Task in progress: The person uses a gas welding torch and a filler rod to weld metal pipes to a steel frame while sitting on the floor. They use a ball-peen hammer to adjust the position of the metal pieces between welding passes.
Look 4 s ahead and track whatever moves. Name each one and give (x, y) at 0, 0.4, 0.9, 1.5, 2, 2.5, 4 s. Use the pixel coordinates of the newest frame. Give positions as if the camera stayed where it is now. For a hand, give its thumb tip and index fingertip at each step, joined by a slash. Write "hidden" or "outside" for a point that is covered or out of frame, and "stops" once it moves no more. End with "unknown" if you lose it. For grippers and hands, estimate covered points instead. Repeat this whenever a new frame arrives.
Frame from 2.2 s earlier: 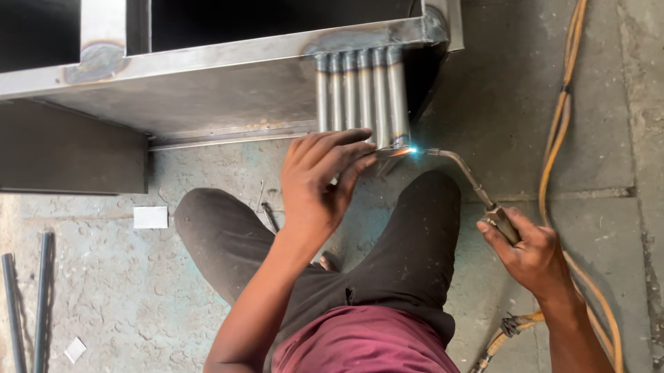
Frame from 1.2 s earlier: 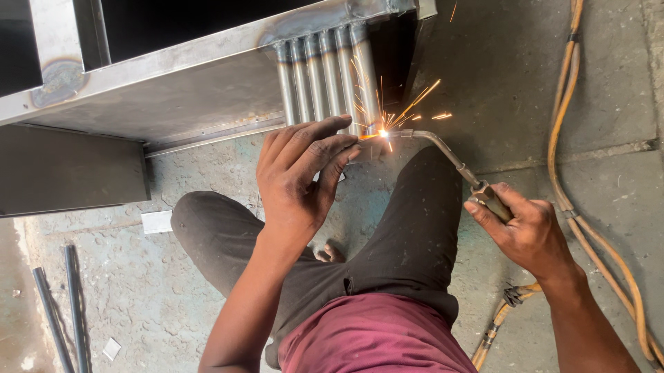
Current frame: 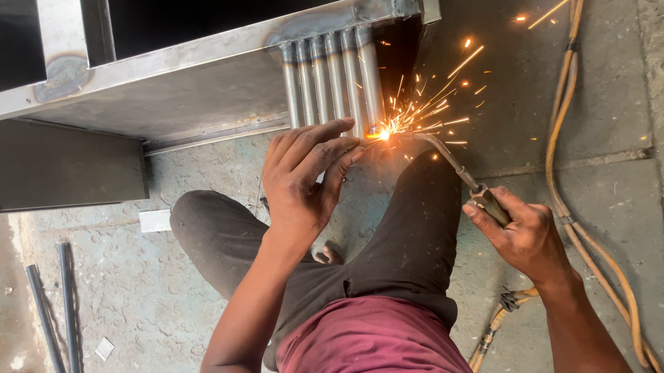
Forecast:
thin metal filler rod: (366, 144) (362, 145) (359, 145) (358, 147) (353, 149) (351, 149) (348, 144)
left hand: (358, 153)/(353, 140) (356, 153)/(350, 140) (351, 155)/(345, 142) (346, 154)/(341, 143) (343, 155)/(338, 143) (341, 157)/(335, 144) (344, 148)/(337, 139)

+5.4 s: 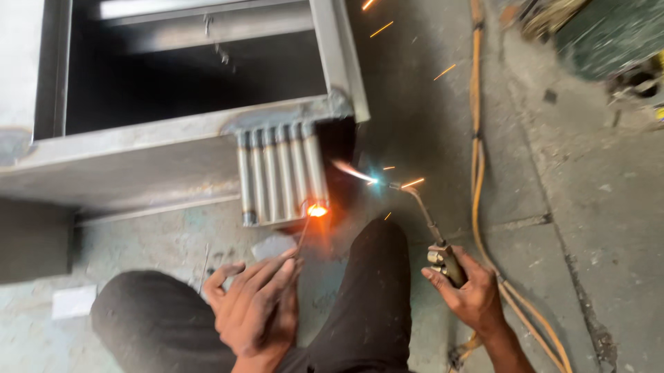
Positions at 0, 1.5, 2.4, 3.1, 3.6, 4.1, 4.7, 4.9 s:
gas welding torch: (440, 243) (419, 261) (419, 263) (415, 263) (420, 264) (433, 266) (418, 266) (417, 269)
thin metal filler rod: (303, 235) (334, 242) (334, 243) (331, 240) (332, 239) (306, 256) (311, 262) (312, 260)
left hand: (297, 262)/(289, 267) (339, 264)/(331, 273) (340, 265)/(332, 273) (334, 261)/(327, 263) (334, 260)/(324, 265) (306, 275)/(293, 281) stops
right hand: (427, 272)/(436, 250) (417, 282)/(422, 268) (415, 282)/(419, 266) (415, 282)/(418, 267) (419, 283)/(423, 267) (424, 282)/(429, 265) (415, 286)/(421, 270) (415, 288)/(421, 272)

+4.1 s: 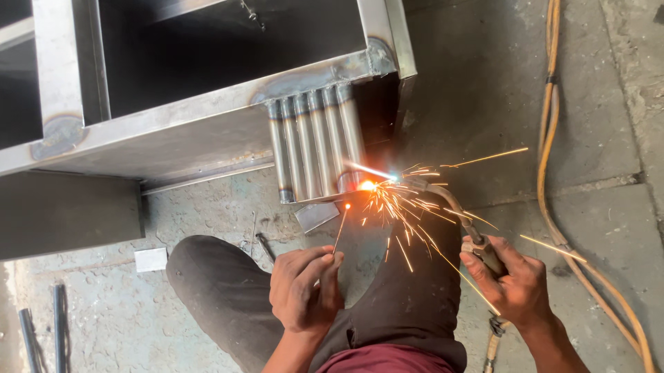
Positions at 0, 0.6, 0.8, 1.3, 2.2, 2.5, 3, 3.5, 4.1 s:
gas welding torch: (475, 238) (459, 239) (458, 242) (457, 245) (450, 248) (449, 248) (445, 245) (470, 234) (446, 246)
thin metal filler rod: (340, 230) (346, 236) (347, 234) (360, 222) (362, 218) (362, 219) (360, 215) (361, 226) (368, 217)
left hand: (341, 249)/(328, 255) (340, 256)/(329, 261) (339, 254)/(329, 258) (363, 249)/(353, 254) (365, 242)/(356, 249) (365, 241)/(356, 247) (362, 237)/(353, 241) (364, 246)/(349, 259) (370, 236)/(359, 246)
right hand: (466, 255)/(471, 238) (455, 259)/(462, 242) (455, 261)/(462, 245) (454, 261)/(462, 246) (444, 265)/(449, 250) (444, 265)/(448, 250) (442, 263)/(447, 247) (463, 250)/(469, 239) (444, 262)/(451, 253)

